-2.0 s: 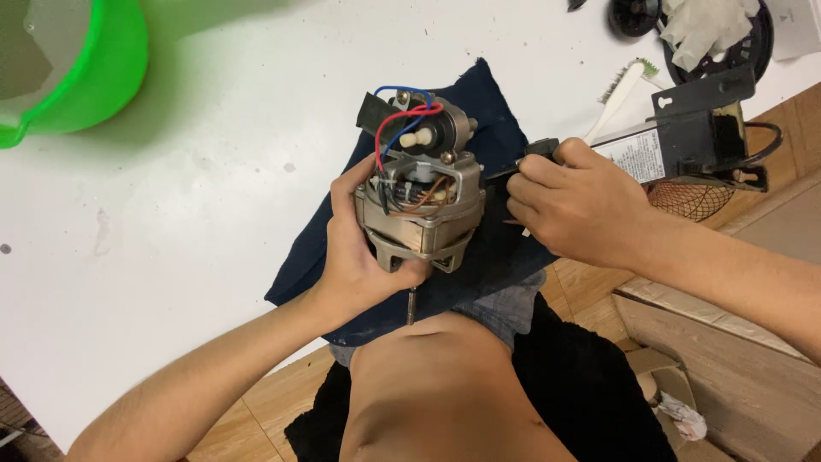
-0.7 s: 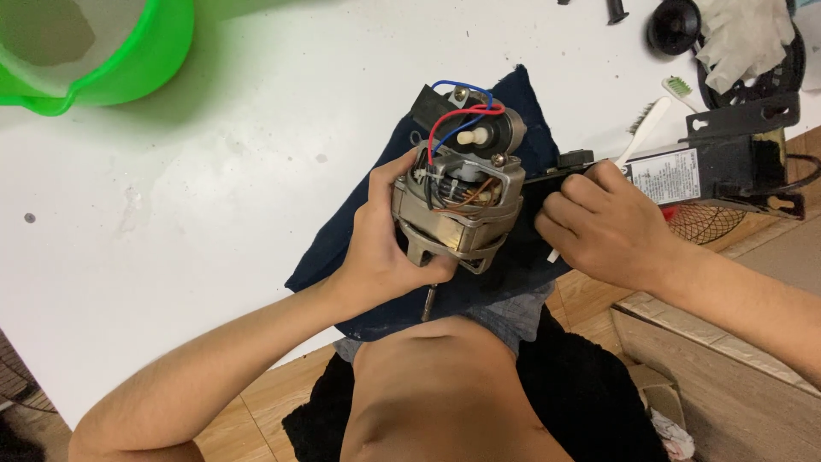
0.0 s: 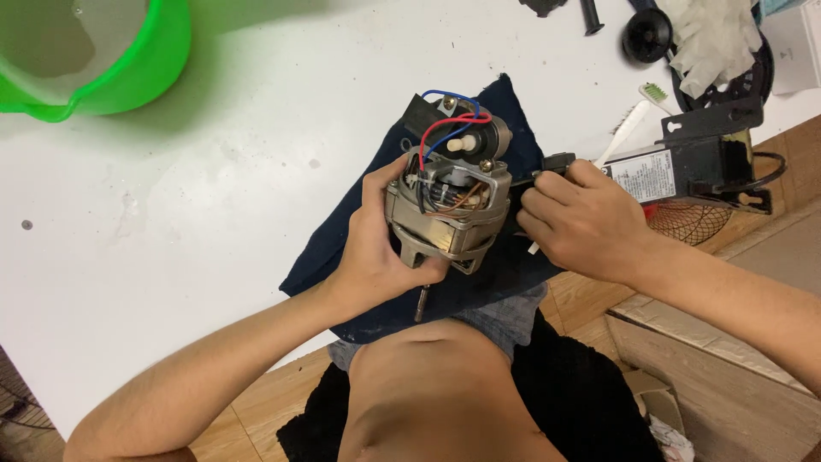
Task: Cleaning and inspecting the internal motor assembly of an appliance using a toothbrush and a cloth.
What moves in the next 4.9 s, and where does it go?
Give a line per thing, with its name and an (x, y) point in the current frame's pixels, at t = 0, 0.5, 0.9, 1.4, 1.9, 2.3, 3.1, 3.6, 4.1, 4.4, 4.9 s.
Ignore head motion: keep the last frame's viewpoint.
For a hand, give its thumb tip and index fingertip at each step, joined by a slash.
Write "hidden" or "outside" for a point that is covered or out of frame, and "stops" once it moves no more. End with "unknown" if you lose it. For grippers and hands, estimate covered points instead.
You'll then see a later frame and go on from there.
fan motor with black mounting bracket: (449, 205) (452, 208) (451, 210) (451, 212) (438, 208) (433, 201) (435, 210) (417, 190) (389, 134) (393, 139) (400, 177)
white toothbrush: (600, 162) (604, 161) (593, 166) (689, 152) (665, 249) (668, 242) (657, 214) (754, 179) (726, 79) (702, 104) (694, 217)
black cloth: (516, 250) (518, 252) (511, 249) (548, 228) (522, 234) stops
left hand: (446, 257)/(406, 156) (452, 258)/(408, 153) (452, 255)/(408, 151) (444, 269)/(409, 160) (438, 265)/(398, 158) (436, 256)/(392, 157) (444, 268)/(391, 163) (418, 237)/(375, 149) (396, 178)/(358, 136) (401, 180)/(364, 131) (417, 233)/(374, 145)
right hand: (527, 207)/(536, 215) (532, 207)/(545, 221) (521, 211)/(536, 224) (578, 205)/(587, 219) (570, 248)/(561, 242) (569, 286)/(574, 244) (525, 207)/(528, 203) (555, 165)/(578, 164) (523, 133)/(557, 100) (532, 151)/(549, 133) (556, 205)/(554, 214)

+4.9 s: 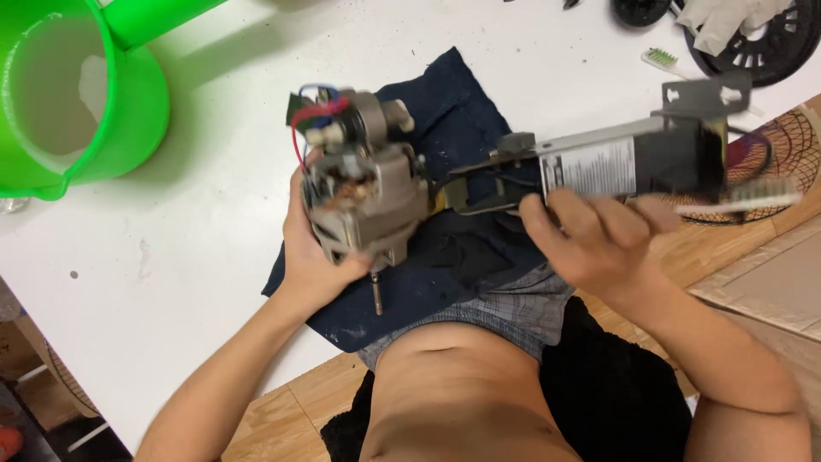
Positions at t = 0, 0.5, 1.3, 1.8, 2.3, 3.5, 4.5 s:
fan motor with black mounting bracket: (366, 193) (376, 243) (372, 229) (341, 185) (347, 172) (341, 174) (347, 172)
white toothbrush: (693, 209) (665, 299) (648, 307) (689, 131) (570, 239) (381, 146) (439, 220)
left hand: (387, 248)/(337, 163) (312, 203)/(370, 154) (398, 259)/(379, 170) (354, 225)/(325, 173) (357, 213)/(324, 160) (356, 215)/(321, 166) (361, 205)/(327, 164)
right hand: (533, 205)/(537, 213) (543, 236)/(529, 229) (533, 244)/(519, 235) (529, 170)/(506, 164) (578, 265)/(574, 256) (383, 148)/(408, 151) (416, 262)/(416, 254)

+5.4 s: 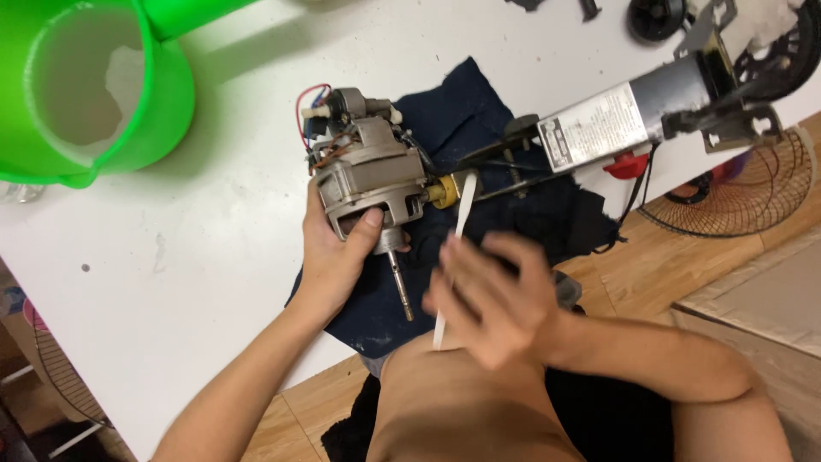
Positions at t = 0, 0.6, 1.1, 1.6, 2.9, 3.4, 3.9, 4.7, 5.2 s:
fan motor with black mounting bracket: (369, 173) (375, 176) (374, 175) (377, 176) (349, 165) (326, 148) (335, 166) (310, 171) (326, 170)
white toothbrush: (455, 244) (529, 227) (513, 222) (527, 224) (588, 126) (649, 143) (119, 9) outside (152, 16)
left hand: (396, 210)/(362, 170) (388, 213)/(352, 167) (382, 218)/(350, 166) (384, 218)/(353, 164) (351, 202)/(346, 174) (316, 184)/(314, 156) (323, 215)/(304, 152) (301, 224)/(292, 172) (315, 216)/(303, 171)
right hand: (436, 269)/(439, 264) (550, 266)/(537, 259) (549, 228)/(531, 248) (536, 173)/(511, 191) (639, 100)/(627, 93) (676, 95)/(660, 104) (80, 8)/outside outside (204, 6)/outside

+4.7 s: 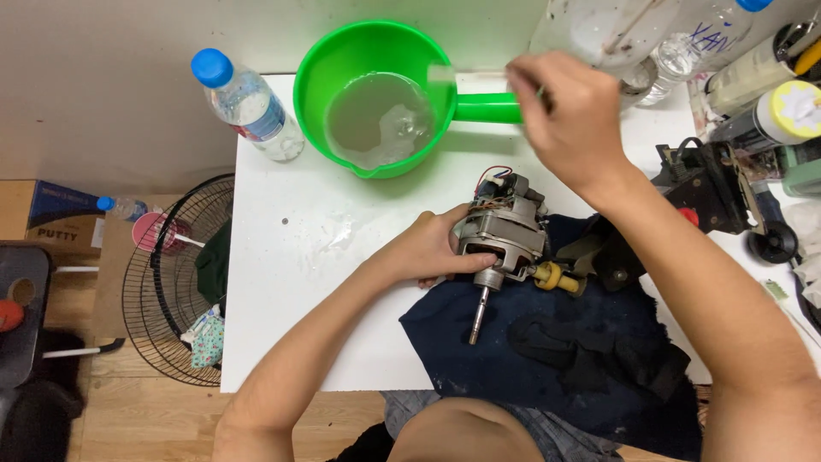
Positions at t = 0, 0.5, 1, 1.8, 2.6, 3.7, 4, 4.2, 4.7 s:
fan motor with black mounting bracket: (503, 231) (501, 234) (504, 228) (493, 230) (488, 234) (492, 235) (490, 231) (488, 236) (487, 239)
white toothbrush: (494, 77) (487, 107) (705, 246) (601, 290) (662, 315) (657, 306) (662, 279) (646, 259) (618, 251)
left hand: (488, 263)/(477, 224) (483, 261)/(475, 226) (482, 257)/(482, 214) (476, 255)/(478, 214) (473, 256)/(476, 215) (477, 255)/(475, 228) (475, 255)/(476, 218) (472, 260)/(475, 219) (471, 265)/(478, 216)
right hand: (517, 77)/(514, 73) (523, 116)/(522, 108) (703, 236)/(716, 251) (658, 252)/(658, 290) (696, 294)/(693, 331) (684, 293)/(682, 324) (696, 240)/(702, 274) (649, 204)/(682, 230) (631, 204)/(661, 235)

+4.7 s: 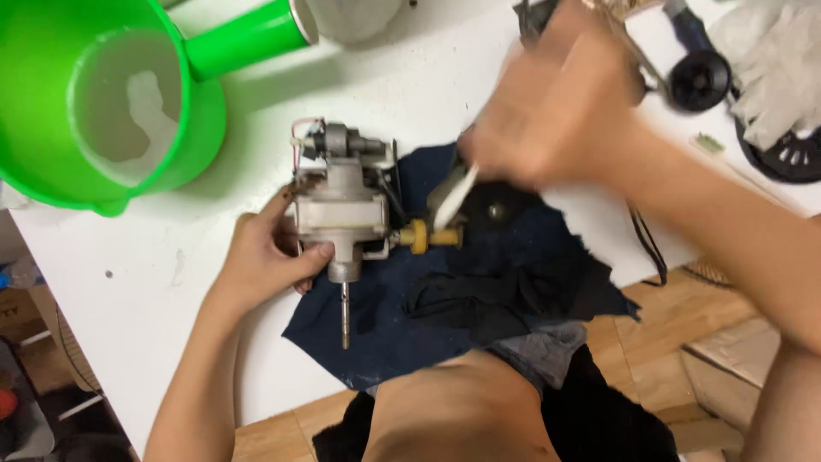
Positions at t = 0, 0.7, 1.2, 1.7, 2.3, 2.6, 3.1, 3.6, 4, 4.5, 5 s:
fan motor with black mounting bracket: (341, 214) (349, 226) (353, 233) stops
white toothbrush: (472, 177) (481, 212) (526, 184) (490, 218) (477, 221) (505, 182) (495, 203) (479, 231) (489, 209) (474, 229) (529, 199)
left hand: (329, 256)/(322, 192) (339, 261)/(329, 197) (338, 268)/(327, 199) stops
right hand: (463, 111)/(514, 136) (489, 124)/(521, 151) (506, 159)/(549, 168) (499, 148)/(541, 170) (479, 154)/(527, 173) (495, 143)/(547, 167) (490, 152)/(533, 179) (504, 154)/(545, 196) (497, 157)/(533, 200) (492, 157)/(536, 187) (521, 152)/(581, 185)

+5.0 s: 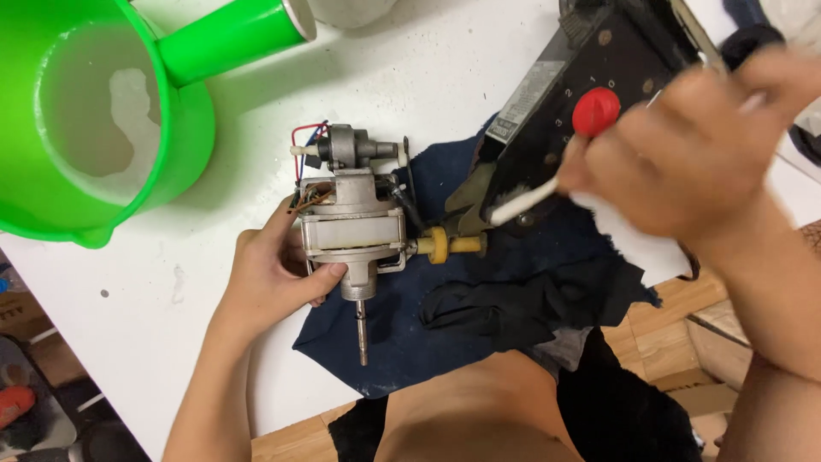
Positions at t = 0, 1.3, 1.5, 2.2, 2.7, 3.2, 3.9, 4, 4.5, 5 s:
fan motor with black mounting bracket: (353, 231) (343, 220) (339, 221) (335, 227) (331, 229) (326, 233) (323, 233) (325, 237) (335, 231) (339, 228)
white toothbrush: (554, 186) (521, 158) (525, 161) (561, 187) (621, 181) (669, 155) (669, 132) (591, 182) (608, 135) (570, 173)
left hand: (342, 270)/(325, 192) (337, 259)/(327, 201) (333, 259)/(324, 202) (329, 264)/(318, 206) (322, 268)/(310, 203) (320, 270)/(305, 199) (318, 273)/(302, 200) (321, 273)/(304, 201) (326, 270)/(313, 202) (335, 266)/(319, 196)
right hand: (546, 133)/(615, 169) (518, 58)/(560, 107) (539, 78)/(583, 146) (631, 131)/(634, 198) (687, 146)/(669, 196) (690, 134)/(668, 184) (675, 108)/(679, 162) (657, 122)/(657, 175) (636, 114)/(635, 164) (638, 122)/(627, 181)

